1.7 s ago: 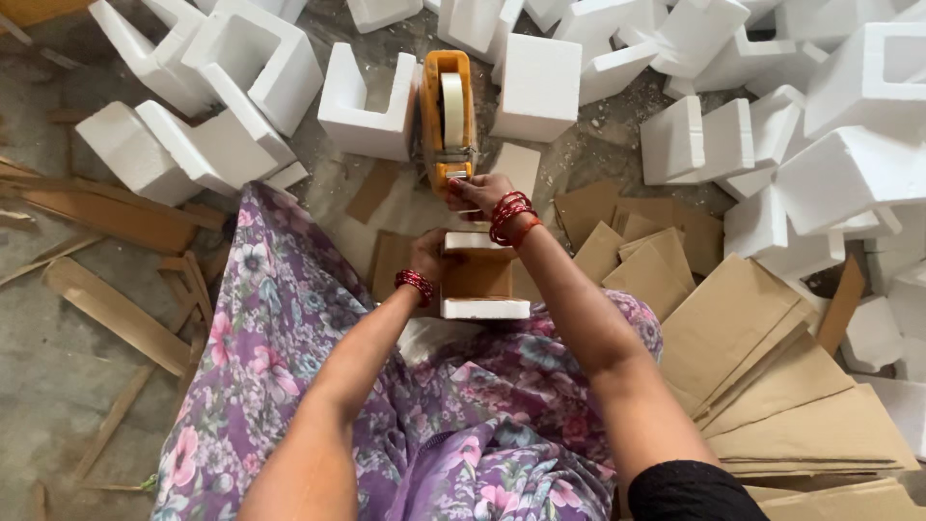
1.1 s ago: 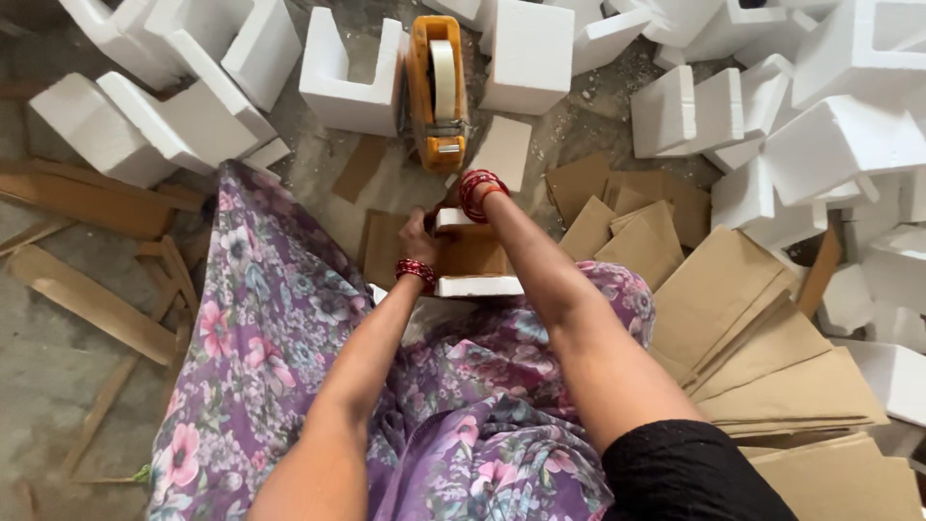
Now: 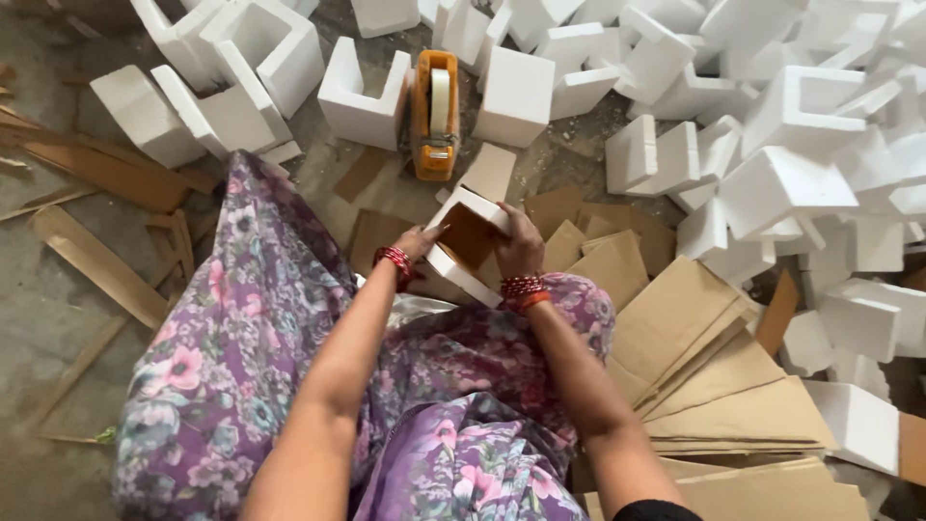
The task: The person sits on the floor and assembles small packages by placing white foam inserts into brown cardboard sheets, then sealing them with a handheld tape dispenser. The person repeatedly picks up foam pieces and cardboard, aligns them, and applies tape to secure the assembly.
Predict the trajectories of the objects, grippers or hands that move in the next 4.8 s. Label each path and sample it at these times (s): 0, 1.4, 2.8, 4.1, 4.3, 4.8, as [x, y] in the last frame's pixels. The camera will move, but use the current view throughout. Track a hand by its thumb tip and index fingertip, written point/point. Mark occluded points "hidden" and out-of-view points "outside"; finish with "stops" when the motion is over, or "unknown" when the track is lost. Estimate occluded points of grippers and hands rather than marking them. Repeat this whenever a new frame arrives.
U-shaped foam piece wrapped in cardboard: [470, 243] [435, 234] [433, 239] [432, 263] [424, 258] [422, 277]
left hand: [439, 236]/[426, 231] [416, 219]/[416, 200] [412, 223]/[415, 201] [416, 269]/[410, 248] [417, 281]/[411, 264] [408, 292]/[400, 275]
right hand: [488, 229]/[500, 206] [438, 239]/[444, 230] [413, 258]/[415, 257] [414, 238]/[425, 223] [418, 226]/[428, 210] [423, 222]/[435, 197]

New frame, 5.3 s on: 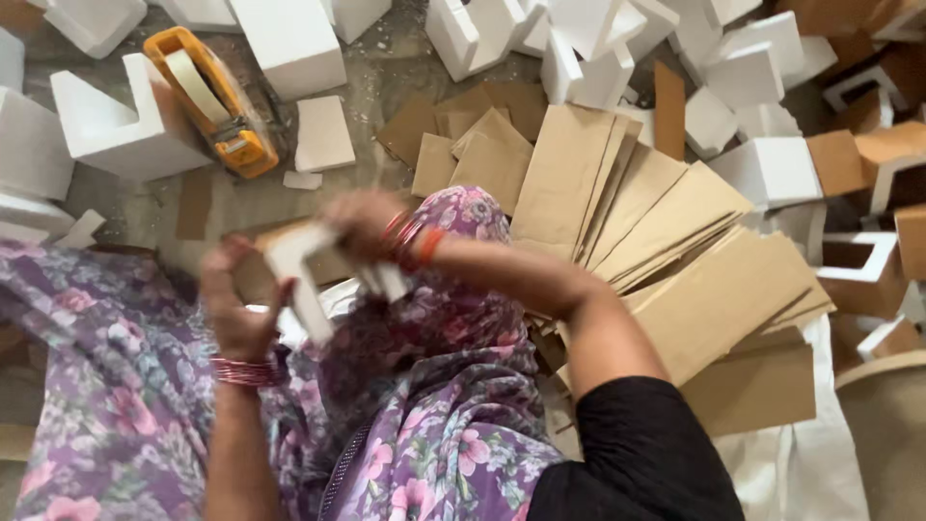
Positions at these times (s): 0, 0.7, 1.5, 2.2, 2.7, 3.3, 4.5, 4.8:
white U-shaped foam insert: [593, 22] [593, 22] outside [361, 158] [319, 185] [315, 187] [264, 246] [258, 240]
long creased cardboard strip: [253, 233] [253, 233] [253, 233] [296, 250] [251, 252] [251, 252] [323, 197] [319, 193]
left hand: [282, 282]/[239, 255] [98, 307]/[32, 337] outside [281, 307]/[245, 241] [218, 312]/[178, 304] [217, 314]/[195, 310] [235, 278]/[156, 244] [232, 277]/[159, 245]
right hand: [345, 221]/[333, 201] outside outside [327, 180]/[333, 151] [290, 236]/[278, 189] [265, 243]/[275, 196] [354, 194]/[366, 187] [338, 182]/[349, 176]

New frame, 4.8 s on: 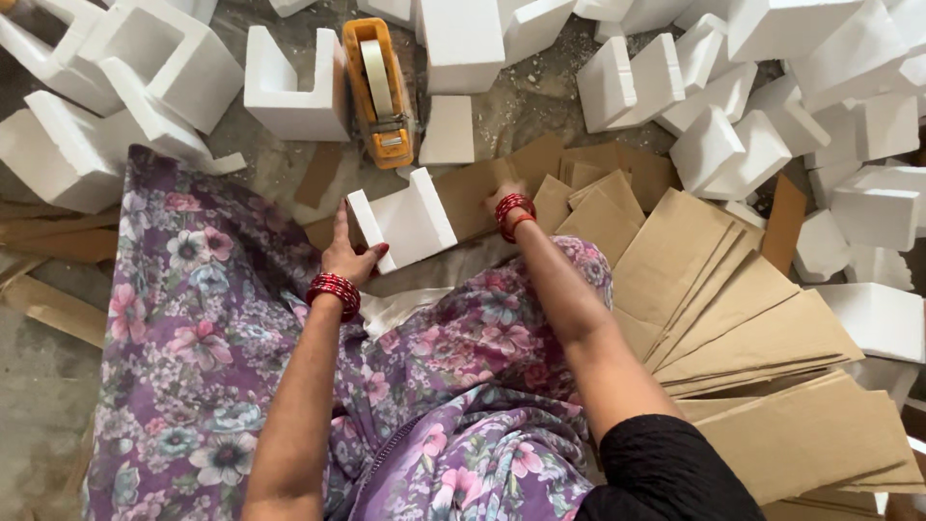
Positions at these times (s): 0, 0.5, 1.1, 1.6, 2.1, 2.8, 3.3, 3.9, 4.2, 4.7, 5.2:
white U-shaped foam insert: [404, 223] [404, 225] [400, 219] [400, 221] [412, 215] [414, 218] [421, 218] [414, 218] [386, 254] [386, 254] [390, 274]
folded brown cardboard sheet: [666, 265] [666, 265] [666, 265] [666, 265] [666, 265] [694, 263] [778, 197] [565, 180] [421, 209] [421, 206] [413, 220]
long creased cardboard strip: [466, 198] [467, 199] [501, 197] stops
left hand: [384, 252]/[336, 202] [382, 254]/[337, 204] [392, 248]/[334, 205] [382, 266]/[387, 198] [399, 274]/[397, 186] [400, 277]/[403, 188] [407, 275]/[404, 188] [403, 278]/[401, 189] [407, 278]/[402, 215] [401, 253]/[390, 198] [393, 238]/[378, 201]
right hand: [487, 195]/[497, 192] [497, 196]/[495, 186] [426, 233]/[428, 179] [419, 191]/[393, 168] [576, 208]/[588, 144] [605, 285]/[621, 221] [770, 201]/[807, 158] [579, 190]/[575, 174] [438, 216]/[440, 170] [443, 223]/[444, 204] [437, 225]/[435, 203]

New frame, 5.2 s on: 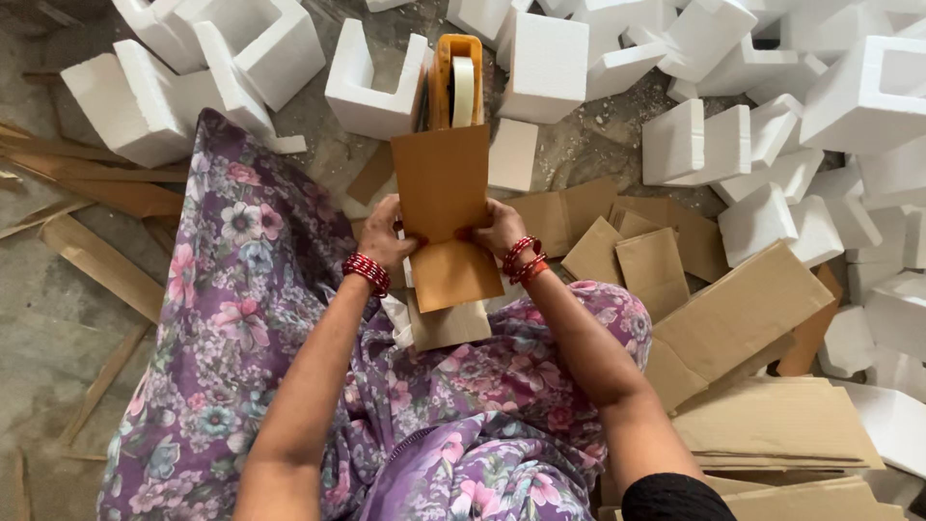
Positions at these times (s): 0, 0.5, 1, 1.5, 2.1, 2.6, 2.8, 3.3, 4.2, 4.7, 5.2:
white U-shaped foam insert: [409, 272] [412, 274] [448, 272] [449, 242] [450, 245] [449, 242] [448, 239] [446, 240] [457, 248] [454, 251] [449, 247]
folded brown cardboard sheet: [446, 224] [442, 224] [444, 230] [445, 242] [448, 245] [446, 244] [440, 243] [440, 247] [445, 258] [455, 258] [457, 255]
left hand: [420, 238]/[413, 199] [424, 218]/[415, 197] [423, 219]/[414, 188] [439, 204]/[423, 203] [444, 210]/[442, 193] [436, 214]/[436, 194] [432, 219]/[441, 193] [431, 222]/[440, 194] [427, 228]/[447, 202] [428, 227]/[446, 203] [419, 228]/[442, 202]
right hand: [464, 233]/[466, 211] [456, 230]/[457, 224] [464, 216]/[457, 218] [459, 236]/[471, 236] [463, 230]/[472, 231] [461, 213]/[460, 187] [460, 212]/[460, 189] [463, 127]/[470, 138] [476, 246]/[480, 239] [464, 225]/[478, 215] [473, 163]/[469, 169]

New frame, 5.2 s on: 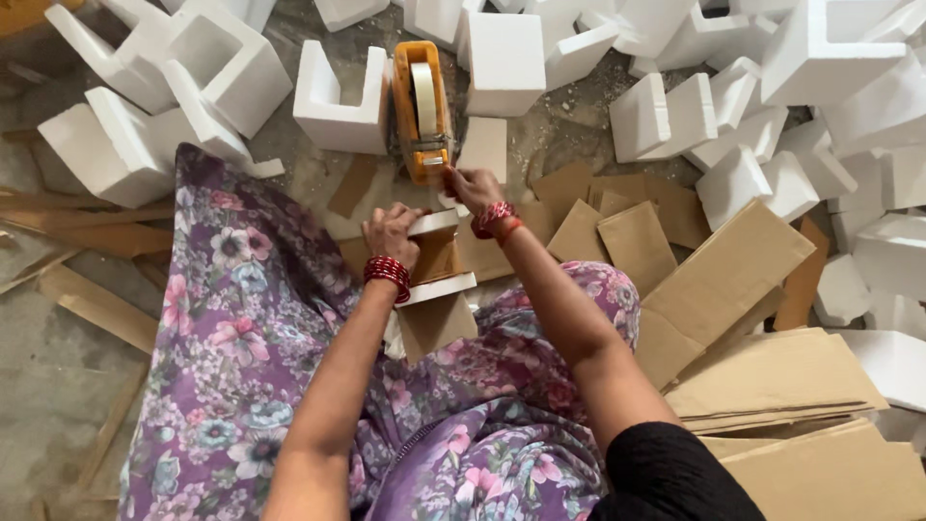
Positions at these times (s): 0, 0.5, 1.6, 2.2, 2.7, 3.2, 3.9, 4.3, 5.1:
white U-shaped foam insert: [435, 258] [438, 258] [431, 270] [448, 259] [453, 259] [452, 265] [452, 269] [451, 273] [455, 277]
folded brown cardboard sheet: [437, 262] [438, 262] [431, 275] [446, 264] [438, 268] [441, 274] [450, 274] stops
left hand: [404, 243]/[423, 215] [407, 242]/[425, 217] [394, 253]/[405, 229] [414, 235]/[415, 214] [416, 244]/[427, 218] [418, 250]/[429, 221] [428, 252]/[427, 236] [434, 255]/[425, 239] [434, 256]/[424, 226]
right hand: [448, 174]/[446, 181] [435, 189]/[433, 187] [445, 244]/[453, 210] [417, 155]/[426, 168] [438, 264]/[441, 268] [434, 264]/[438, 259] [429, 196]/[440, 193] [423, 183]/[423, 191] [437, 229]/[451, 226]

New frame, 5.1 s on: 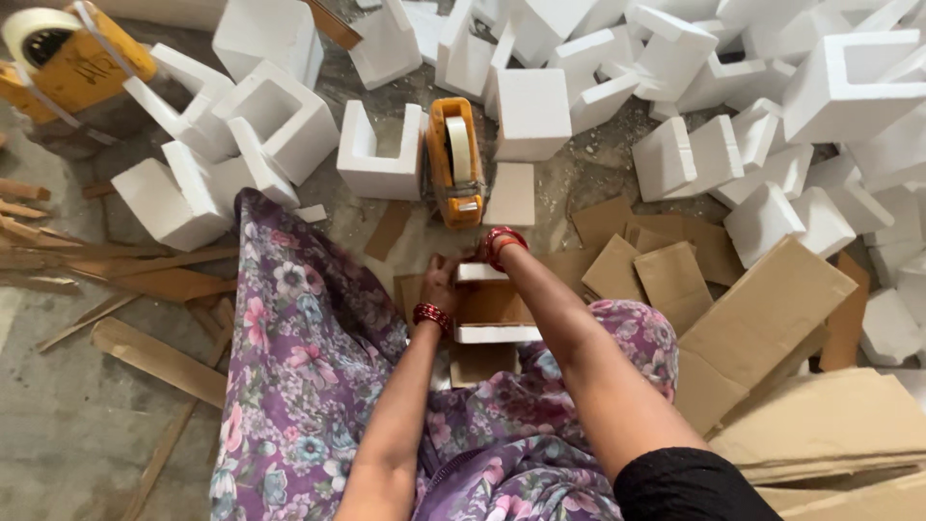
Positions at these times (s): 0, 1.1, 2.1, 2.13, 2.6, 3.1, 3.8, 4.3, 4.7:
white U-shaped foam insert: [492, 304] [482, 295] [453, 283] [454, 288] [462, 287] [460, 283] [463, 285] stops
folded brown cardboard sheet: [491, 307] [476, 296] [450, 290] [450, 293] [462, 289] [461, 283] [462, 287] stops
left hand: [472, 284]/[462, 255] [440, 306]/[428, 307] [420, 277]/[428, 241] [419, 276]/[429, 242] [431, 269]/[444, 242] [436, 263]/[448, 239] [444, 263]/[449, 240] [437, 268]/[455, 242] [437, 270]/[455, 245]
right hand: [473, 258]/[486, 254] [477, 275]/[479, 258] [508, 259]/[510, 249] [503, 257]/[505, 242] [471, 258]/[464, 228] [470, 240]/[468, 218] [451, 184]/[457, 194] [489, 263]/[487, 265] [488, 283]/[487, 281]

